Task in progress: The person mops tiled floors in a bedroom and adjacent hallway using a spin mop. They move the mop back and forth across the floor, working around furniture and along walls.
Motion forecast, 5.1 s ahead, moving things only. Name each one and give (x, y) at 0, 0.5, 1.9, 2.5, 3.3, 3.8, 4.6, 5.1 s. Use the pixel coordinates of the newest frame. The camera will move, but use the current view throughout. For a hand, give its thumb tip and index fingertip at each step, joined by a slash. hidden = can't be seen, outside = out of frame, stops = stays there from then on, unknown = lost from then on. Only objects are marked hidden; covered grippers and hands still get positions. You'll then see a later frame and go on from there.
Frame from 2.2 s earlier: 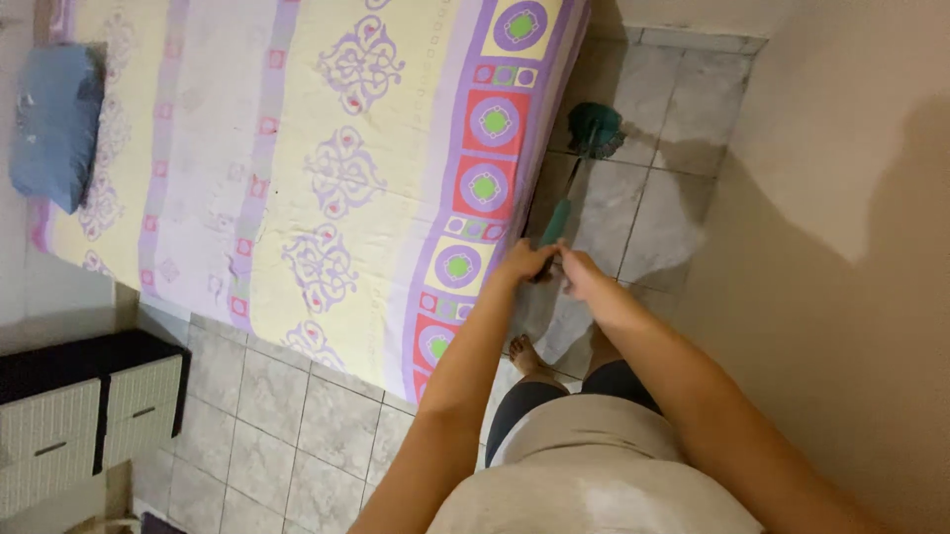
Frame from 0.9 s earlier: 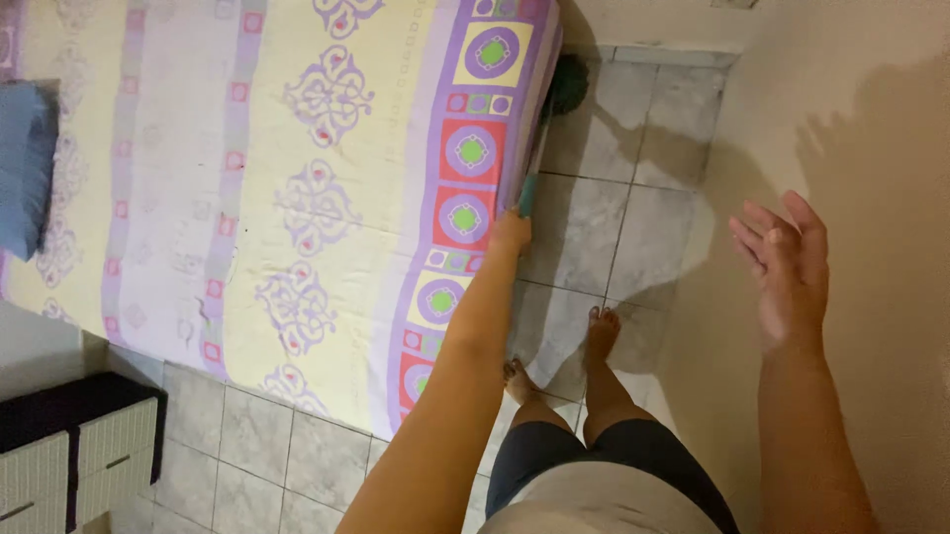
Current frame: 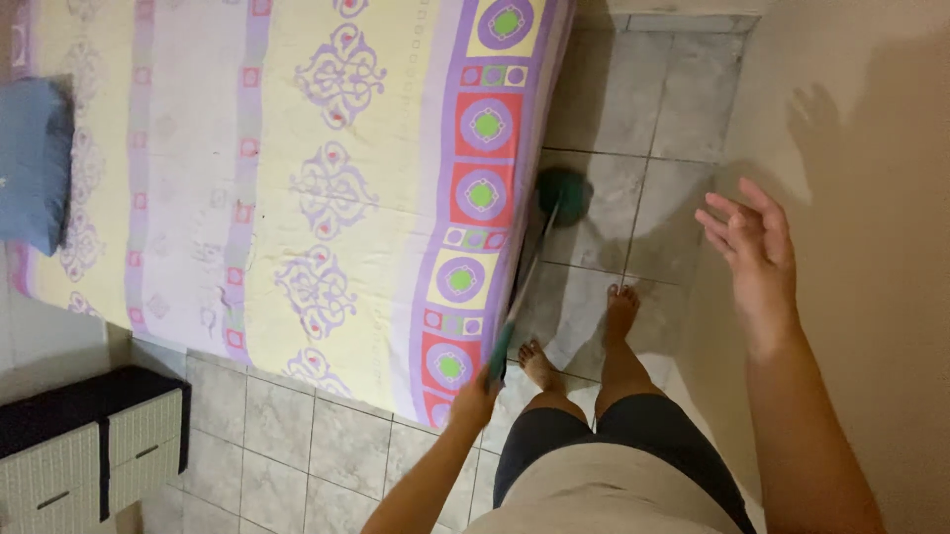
teal spin mop with metal handle: (534, 258) (579, 132) (625, 137) (616, 336) (651, 221) (678, 231) (695, 276) (711, 156)
left hand: (495, 381)/(492, 365) (571, 203)/(556, 186) (609, 207)/(598, 197) (590, 457)/(614, 411) (518, 325)/(532, 316) (517, 343)/(530, 333) (549, 335)/(562, 325) (533, 331)/(545, 319)
right hand: (738, 216)/(740, 186) (790, 232)/(792, 206) (844, 269)/(848, 239) (620, 414)/(629, 419) (637, 289)/(642, 291) (692, 307)/(694, 289) (691, 381)/(707, 357) (699, 230)/(718, 209)

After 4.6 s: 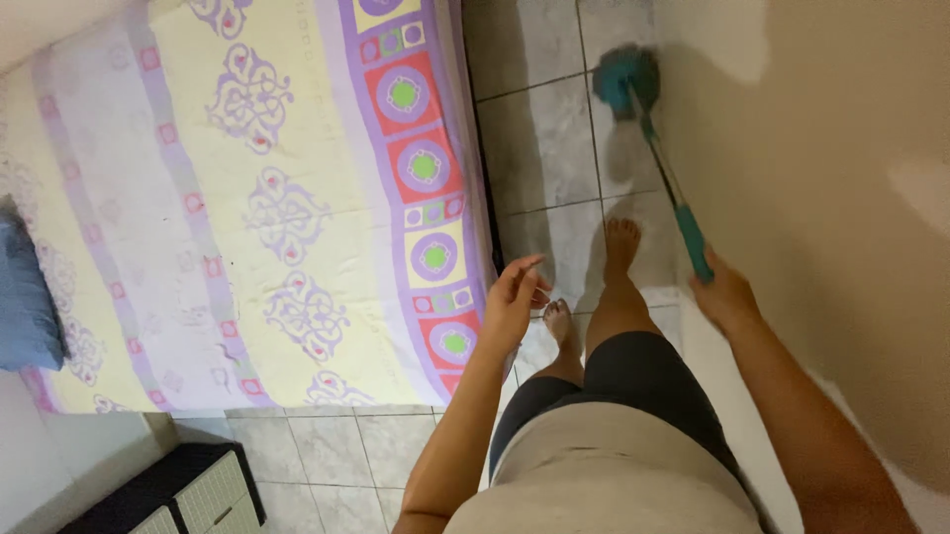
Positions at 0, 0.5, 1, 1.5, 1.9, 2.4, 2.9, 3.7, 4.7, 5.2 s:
teal spin mop with metal handle: (663, 168) (640, 39) (648, 262) (671, 461) (653, 372) (614, 409) (614, 440) (576, 442) (530, 354) (579, 386)
left hand: (532, 273)/(542, 260) (513, 274)/(521, 259) (483, 378)/(496, 365) (513, 443)/(526, 425) (514, 484)/(525, 469) outside outside outside outside outside
right hand: (691, 272)/(702, 243) (654, 120)/(667, 92) (660, 379)/(677, 358) outside (685, 468)/(695, 436) (642, 505)/(647, 472) outside/(663, 523) outside/(617, 517) (563, 426)/(568, 394) unknown

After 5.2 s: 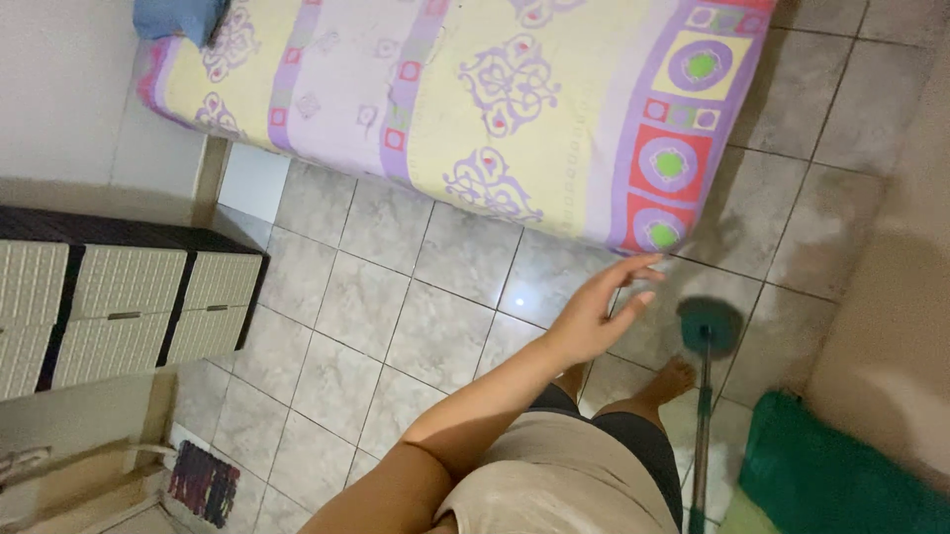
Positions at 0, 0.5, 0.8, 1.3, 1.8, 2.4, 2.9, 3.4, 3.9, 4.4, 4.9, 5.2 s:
teal spin mop with metal handle: (751, 290) (763, 355) (799, 283) (801, 409) (801, 407) (802, 405) (746, 519) (715, 437) (705, 377) (716, 489) (643, 345) (644, 369)
left hand: (651, 295)/(662, 256) (597, 295)/(607, 259) (600, 298)/(611, 260) (725, 402)/(743, 365) outside outside outside/(712, 533) outside/(661, 513) outside/(619, 505) (626, 523)/(624, 484) (574, 502)/(565, 468) (574, 503)/(564, 466)

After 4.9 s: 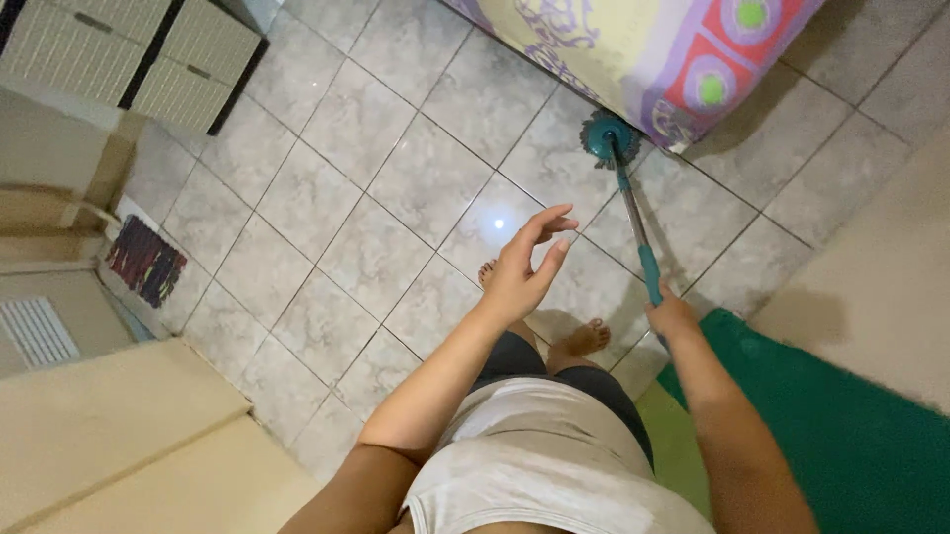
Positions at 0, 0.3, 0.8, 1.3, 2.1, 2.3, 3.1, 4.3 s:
teal spin mop with metal handle: (635, 220) (628, 240) (645, 327) (588, 220) (441, 71) (412, 39) outside outside
left hand: (566, 242)/(570, 207) (569, 237)/(572, 201) (579, 239)/(585, 205) (427, 178)/(427, 147) (213, 80)/(200, 62) (183, 23)/(169, 5) outside outside
right hand: (645, 306)/(659, 284) (645, 347)/(658, 321) (697, 441)/(705, 401) (660, 296)/(656, 261) (502, 115)/(501, 90) (469, 75)/(470, 55) outside outside

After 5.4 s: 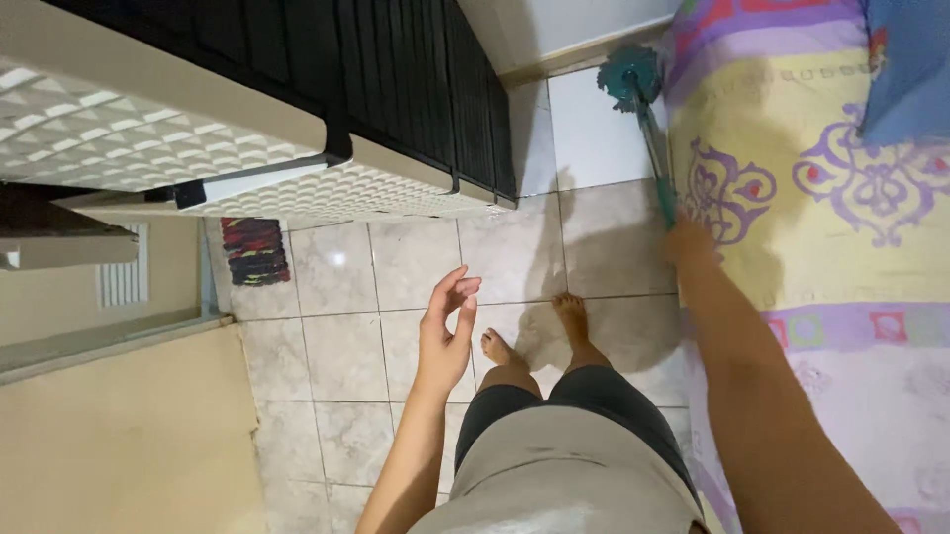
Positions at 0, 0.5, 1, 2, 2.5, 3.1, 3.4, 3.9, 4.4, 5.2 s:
teal spin mop with metal handle: (653, 151) (634, 283) (576, 191) (631, 364) (649, 219) (664, 327) (670, 438) (655, 336) (623, 320) (567, 305)
left hand: (471, 302)/(465, 269) (476, 295)/(471, 262) (442, 311)/(434, 279) (425, 312)/(419, 281) (454, 330)/(448, 298) (474, 425)/(472, 395) (489, 502)/(487, 467) (471, 522)/(460, 493) (480, 524)/(468, 494) outside/(414, 530)
right hand: (661, 235)/(673, 218) (680, 400)/(678, 362) (616, 278)/(616, 251) (669, 467)/(673, 425) (655, 318)/(669, 289) (663, 427)/(681, 404) outside/(692, 532) (705, 449)/(704, 414) (662, 417)/(665, 375) (598, 374)/(603, 341)

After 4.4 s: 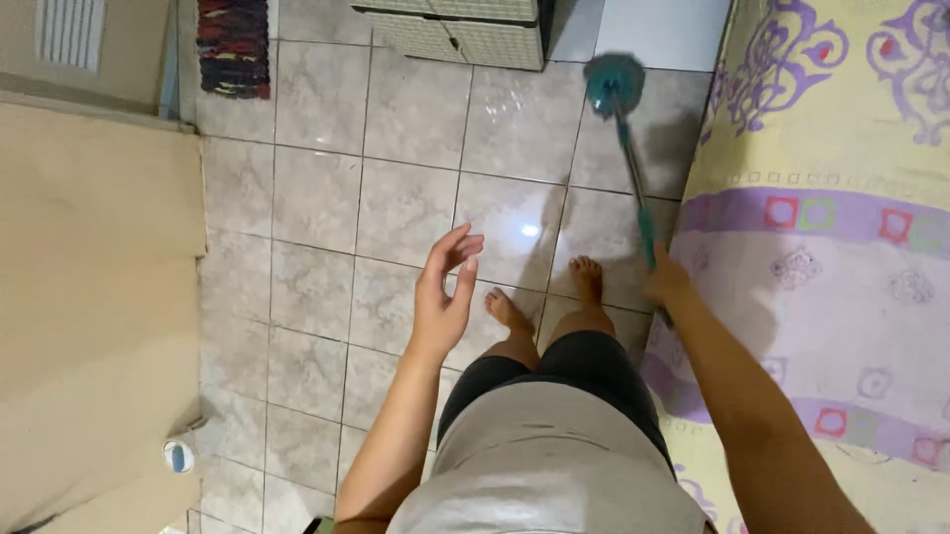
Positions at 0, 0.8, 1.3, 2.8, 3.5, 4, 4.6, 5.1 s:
teal spin mop with metal handle: (635, 178) (582, 148) (589, 251) (478, 156) (480, 200) (382, 114) (402, 226) (350, 141)
left hand: (472, 258)/(467, 222) (404, 288)/(394, 258) (389, 288)/(378, 260) (287, 315)/(272, 291) (219, 203)/(215, 180) (174, 190)/(162, 165) (91, 191)/(89, 168) (77, 213)/(70, 191)
right hand: (643, 281)/(658, 244) (593, 227)/(607, 198) (636, 336)/(644, 306) (520, 220)/(527, 187) (543, 279)/(538, 239) (427, 182)/(431, 152) (433, 328)/(444, 296) (370, 212)/(383, 181)

